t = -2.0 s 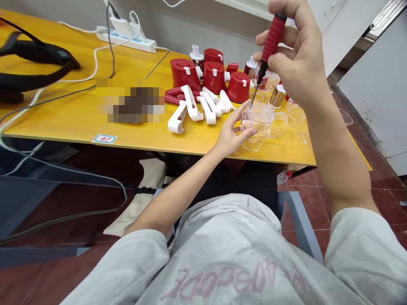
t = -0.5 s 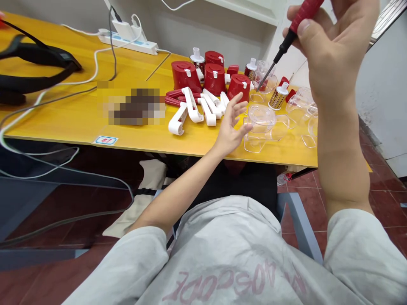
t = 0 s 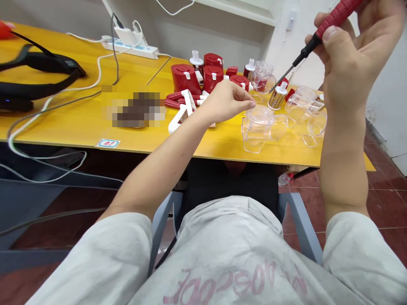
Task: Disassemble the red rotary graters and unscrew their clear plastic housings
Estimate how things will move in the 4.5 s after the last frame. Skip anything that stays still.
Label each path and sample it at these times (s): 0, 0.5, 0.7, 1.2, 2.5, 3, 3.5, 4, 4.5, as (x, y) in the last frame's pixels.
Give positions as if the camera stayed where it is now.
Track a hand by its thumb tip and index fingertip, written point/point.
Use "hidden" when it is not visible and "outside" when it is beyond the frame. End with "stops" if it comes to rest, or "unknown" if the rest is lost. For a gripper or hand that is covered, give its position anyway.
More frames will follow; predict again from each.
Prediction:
red and black screwdriver: (316, 41) (357, 71) (347, 94) hidden (274, 79) (276, 81) (270, 77) (276, 76) (274, 76)
left hand: (255, 107)/(253, 106) (256, 102)/(251, 103) (252, 109)/(244, 117) (249, 101)/(248, 99) (268, 143)/(253, 99) stops
right hand: (330, 41)/outside (358, 74)/outside (350, 97)/(395, 69) unknown

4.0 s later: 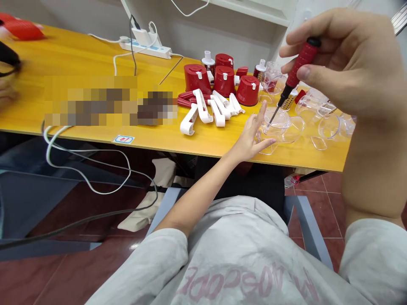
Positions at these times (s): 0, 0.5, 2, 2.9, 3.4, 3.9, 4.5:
red and black screwdriver: (295, 77) (292, 77) (297, 75) (300, 79) (300, 77) (244, 78) (288, 72)
clear plastic grater housing: (277, 130) (276, 129) (276, 129) (276, 130) (276, 129) (269, 137) (271, 126)
left hand: (276, 143)/(267, 102) (276, 145)/(266, 102) (276, 144)/(266, 102) (276, 144)/(267, 102) (277, 144)/(268, 103) (264, 130)/(264, 112) (270, 129)/(272, 105)
right hand: (287, 81)/(281, 43) (286, 73)/(282, 35) (292, 58)/(294, 12) (283, 74)/(293, 31) (291, 72)/(287, 25) (251, 103)/(247, 109) (268, 102)/(280, 78)

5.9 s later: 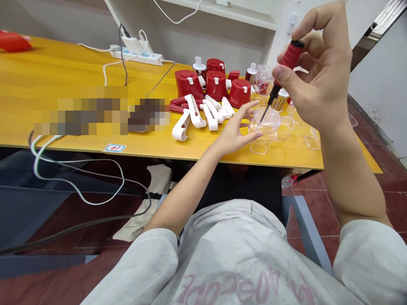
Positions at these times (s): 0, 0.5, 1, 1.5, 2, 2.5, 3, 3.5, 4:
red and black screwdriver: (282, 77) (327, 68) (320, 78) (303, 87) (309, 97) (312, 98) (314, 99) (316, 97) (380, 108)
clear plastic grater housing: (266, 128) (266, 128) (261, 122) (259, 125) (257, 127) (258, 126) (259, 127) (262, 126) (265, 125)
left hand: (266, 137)/(261, 104) (263, 137)/(261, 106) (270, 142)/(257, 90) (275, 143)/(267, 109) (277, 143)/(270, 108) (274, 133)/(266, 110) (273, 136)/(265, 108) (277, 127)/(268, 109) (282, 127)/(277, 106)
right hand: (270, 73)/(294, 47) (335, 56)/(357, 14) (331, 67)/(345, 31) (303, 82)/(310, 51) (318, 90)/(323, 70) (323, 95)/(327, 75) (332, 96)/(332, 80) (328, 90)/(330, 78) (369, 77)/(368, 64)

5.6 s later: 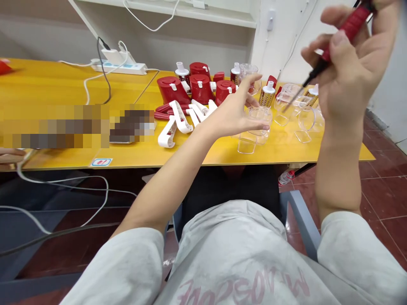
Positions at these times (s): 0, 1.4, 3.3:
red and black screwdriver: (329, 53) (264, 59) (307, 80)
right hand: (335, 38)/outside (251, 52)/(258, 23) (284, 76)/(280, 56)

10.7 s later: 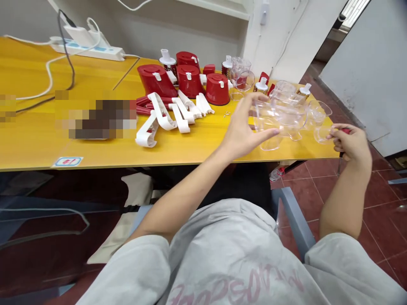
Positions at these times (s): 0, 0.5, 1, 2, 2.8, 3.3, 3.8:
red and black screwdriver: (343, 131) (334, 134) (326, 136) (275, 124) (358, 103) (276, 48) (243, 46)
clear plastic grater housing: (282, 119) (317, 132) (311, 120) (310, 104) (310, 104) hidden hidden
clear plastic grater housing: (286, 92) (286, 92) (286, 92) (283, 92) (263, 98) (232, 121) (223, 120)
left hand: (287, 135)/(271, 103) (317, 146)/(316, 126) (316, 135)/(312, 113) (303, 93)/(289, 73) (272, 113)/(253, 69) (240, 135)/(225, 96) (231, 137)/(220, 95)
right hand: (332, 120)/(332, 121) (317, 128)/(322, 127) (317, 131)/(319, 127) (267, 124)/(270, 120) (385, 83)/(367, 72) (267, 27)/(279, 37) (228, 29)/(242, 26)

